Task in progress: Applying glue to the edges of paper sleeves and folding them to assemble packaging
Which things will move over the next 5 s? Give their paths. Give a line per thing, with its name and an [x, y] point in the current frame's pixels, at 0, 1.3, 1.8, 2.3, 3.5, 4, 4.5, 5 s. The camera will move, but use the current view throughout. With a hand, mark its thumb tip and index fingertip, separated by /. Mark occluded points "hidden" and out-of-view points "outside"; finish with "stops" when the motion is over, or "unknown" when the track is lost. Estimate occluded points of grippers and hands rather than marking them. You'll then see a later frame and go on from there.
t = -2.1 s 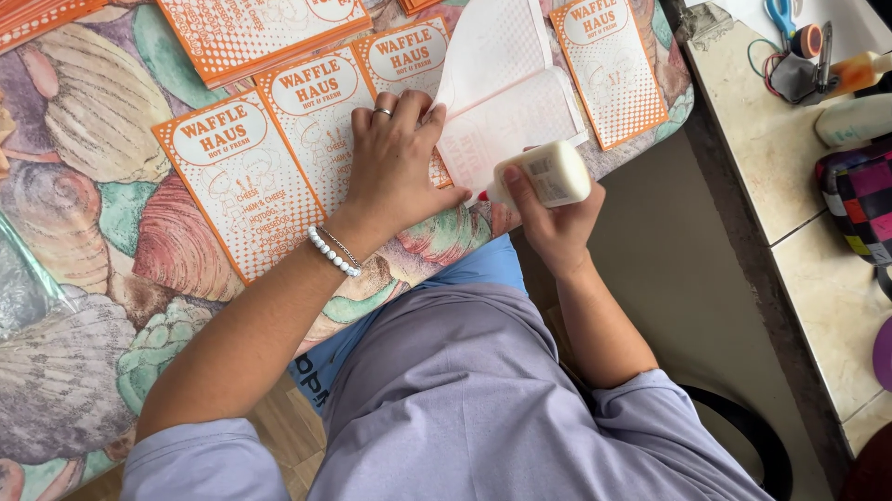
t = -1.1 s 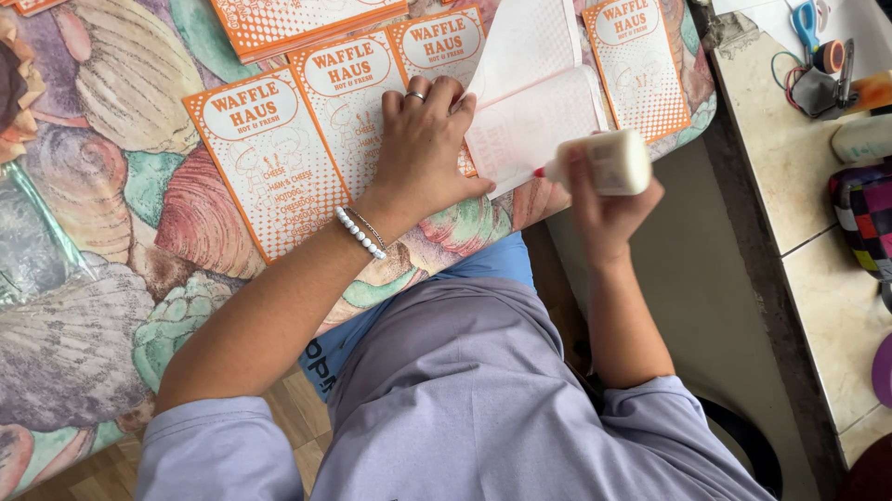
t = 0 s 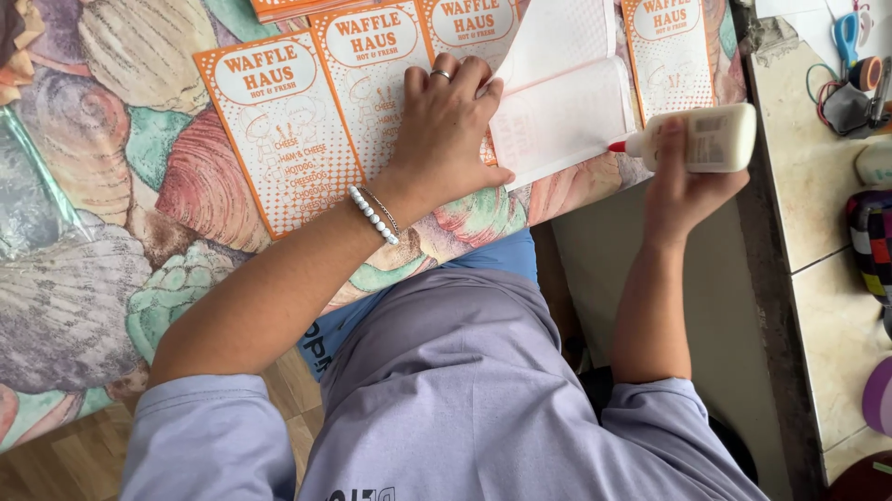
white glue bottle with red tip: [694, 139] [725, 133] [831, 161] [867, 197] outside stops
orange and white Waffle Haus paper sleeve: [557, 81] [564, 79] [604, 116] [596, 125] [615, 177] [563, 214] [531, 217] [504, 194]
left hand: [510, 182]/[495, 91] [513, 184]/[499, 92] [534, 167]/[557, 145] [595, 116]/[606, 30] [577, 177]/[564, 135] [516, 195]/[514, 181] [515, 209]/[519, 201] [430, 197]/[428, 117]
right hand: [676, 121]/[700, 136] [710, 114]/[717, 121] [848, 166]/[844, 146] [860, 191]/[871, 187] [643, 156]/[773, 87] [619, 185]/[708, 128] [580, 201]/[575, 184] [563, 211]/[631, 109]

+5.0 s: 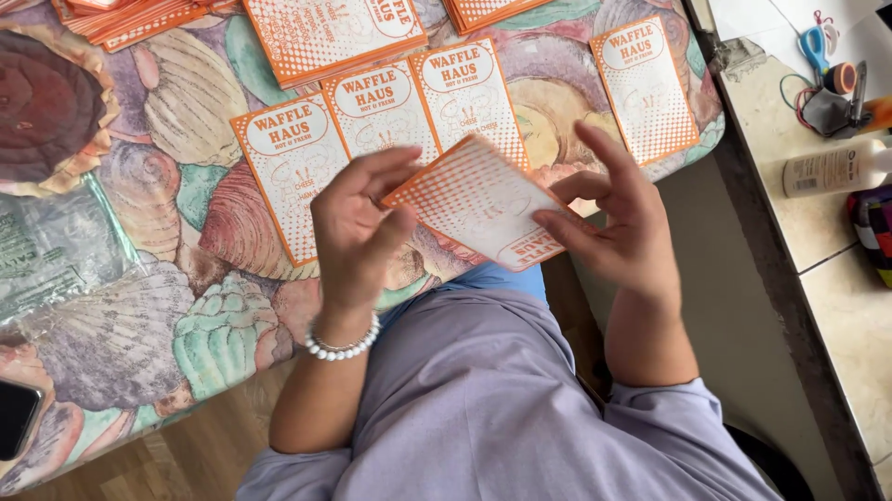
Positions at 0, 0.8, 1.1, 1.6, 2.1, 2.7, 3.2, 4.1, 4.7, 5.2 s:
orange and white Waffle Haus paper sleeve: [482, 203] [535, 200] [543, 202] [541, 209] [532, 212] [533, 214] [545, 213] [661, 90] stops
left hand: [411, 205]/[412, 144] [448, 180]/[449, 179] [452, 181]/[455, 180] [472, 200]/[447, 149] [507, 258]/[505, 202] [507, 250]/[500, 194] [548, 284]/[530, 214] [482, 235]/[468, 176] [475, 235]/[454, 177] [476, 233]/[455, 180]
right hand: [543, 219]/[587, 124] [631, 168]/[693, 119] [645, 170]/[712, 121] [590, 155]/[594, 145] [504, 218]/[495, 186] [601, 187]/[593, 165] [553, 251]/[555, 248] [703, 87]/[713, 40] [495, 163]/[525, 138] [492, 156]/[526, 138]

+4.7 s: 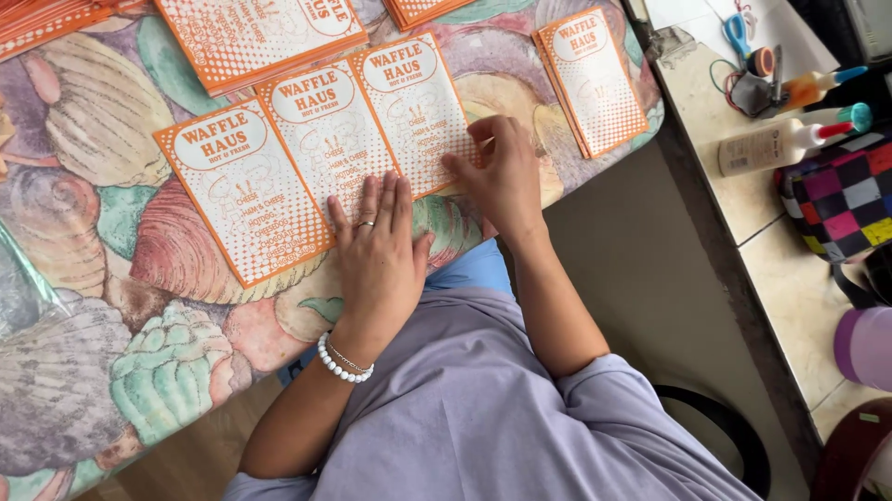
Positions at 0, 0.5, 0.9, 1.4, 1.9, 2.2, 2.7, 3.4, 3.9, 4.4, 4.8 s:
white glue bottle with red tip: [769, 147] [769, 147] [769, 147] [769, 147] [769, 147] [769, 147] [769, 147] [769, 147] [795, 128] [808, 154] [801, 226]
orange and white Waffle Haus paper sleeve: [415, 114] [413, 115] [411, 117] [413, 114] [434, 90] [522, 48] [481, 108] [483, 98] [486, 105] [498, 97] [488, 102]
left hand: [433, 237]/[405, 180] [433, 236]/[407, 183] [432, 235]/[405, 185] [437, 238]/[407, 187] [435, 239]/[407, 190] [433, 239]/[416, 183] [428, 206]/[438, 160] [423, 217]/[440, 186] [439, 202]/[426, 200] [454, 143]/[511, 125] [456, 166]/[483, 128]
right hand: [446, 163]/[473, 135] [442, 155]/[475, 135] [453, 155]/[484, 107] [428, 153]/[469, 89] [469, 132]/[491, 83] [521, 124]/[511, 116] [464, 208]/[467, 168] [712, 151]/[807, 149] [759, 148]/[788, 129] [835, 166]/[798, 130] [863, 265]/[866, 231]

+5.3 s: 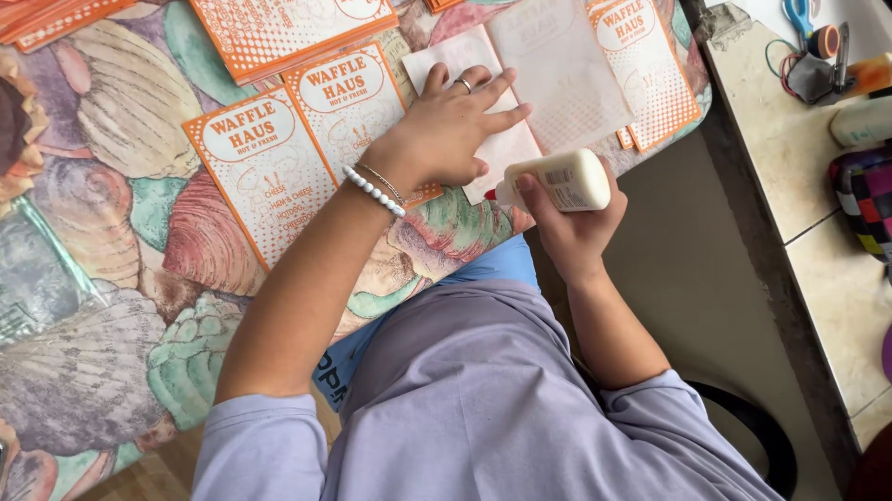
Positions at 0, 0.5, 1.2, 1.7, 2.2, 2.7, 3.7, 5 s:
white glue bottle with red tip: [557, 182] [543, 181] [522, 184] [524, 187] [529, 184] [554, 176] [646, 146] [724, 148]
orange and white Waffle Haus paper sleeve: [516, 92] [515, 91] [516, 87] [516, 87] [518, 89] [518, 89] [519, 89] [496, 84]
left hand: [482, 171]/[528, 110] [468, 186]/[523, 127] [470, 196]/[524, 125] [471, 200]/[525, 126] [471, 196]/[524, 126] [473, 196]/[524, 121] [468, 195]/[516, 125] [447, 93]/[471, 93]
right hand: [525, 176]/[557, 179] [525, 176]/[553, 177] [506, 177]/[533, 182] [506, 179]/[536, 180] [513, 178]/[545, 183] [534, 168]/[569, 169] [617, 131]/[638, 148] [699, 139]/[723, 147]

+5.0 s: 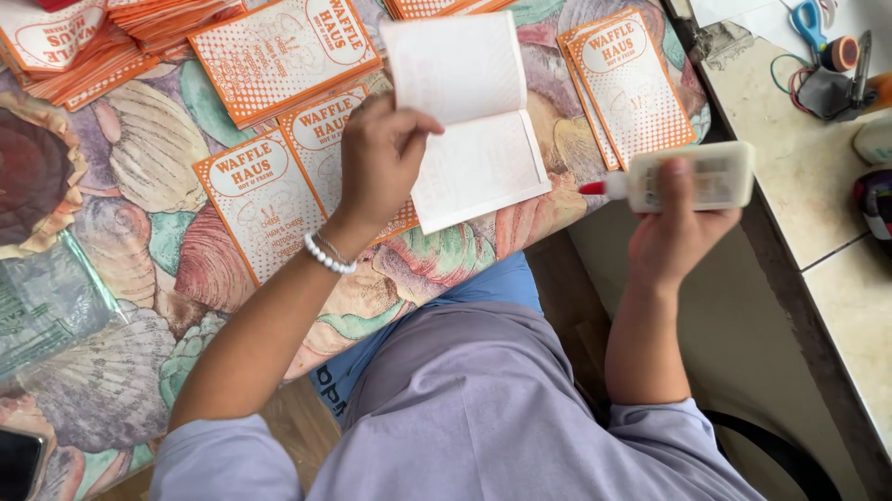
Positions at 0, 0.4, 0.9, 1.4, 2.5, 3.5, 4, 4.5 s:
white glue bottle with red tip: [683, 178] [539, 225] [525, 224] [518, 227] [526, 221] [566, 211] [581, 203] [616, 184]
orange and white Waffle Haus paper sleeve: [464, 120] [469, 146] [475, 143] stops
left hand: [420, 129]/[439, 129] [451, 212]/[443, 161] [449, 237]/[438, 173] [447, 238]/[435, 176] [443, 242]/[429, 185] [443, 242]/[431, 180] [441, 239]/[430, 182] [445, 238]/[438, 173]
right hand: [677, 164]/[707, 171] [519, 219]/[543, 211] [512, 212]/[533, 210] [507, 214]/[533, 217] [519, 209]/[549, 209] [557, 198]/[608, 185] [575, 183]/[608, 189] [606, 164]/[633, 177]

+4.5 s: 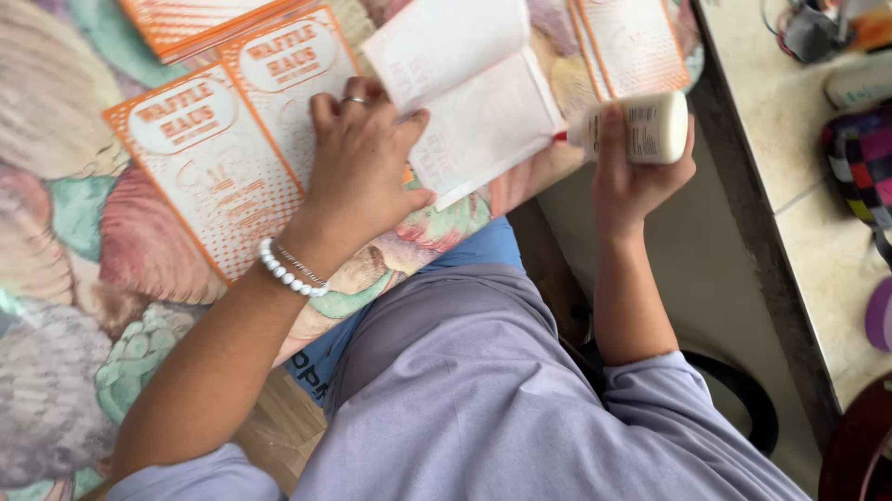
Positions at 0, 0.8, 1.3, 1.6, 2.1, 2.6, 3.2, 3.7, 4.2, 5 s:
white glue bottle with red tip: [634, 129] [832, 127] [818, 83] [821, 81] [879, 103] stops
orange and white Waffle Haus paper sleeve: [466, 81] [514, 139] [491, 135] [564, 132] [599, 182] [559, 210] [546, 246] [543, 229] [538, 224] [566, 174]
left hand: [434, 199]/[423, 123] [483, 125]/[479, 120] [489, 103]/[490, 63] [552, 102]/[544, 90] [565, 163]/[546, 155] [530, 172]/[525, 161] [524, 200]/[523, 194] [468, 192]/[479, 185] [553, 181]/[553, 177] [490, 148]/[485, 138]
right hand: [614, 109]/[640, 123] [810, 143]/[846, 124] [780, 86]/[821, 79] [767, 81]/[843, 67] [653, 196]/[778, 88] [613, 174]/[716, 98] [554, 204]/[568, 179] [584, 242]/[643, 132] [546, 207]/[584, 102] [673, 135]/[747, 83]

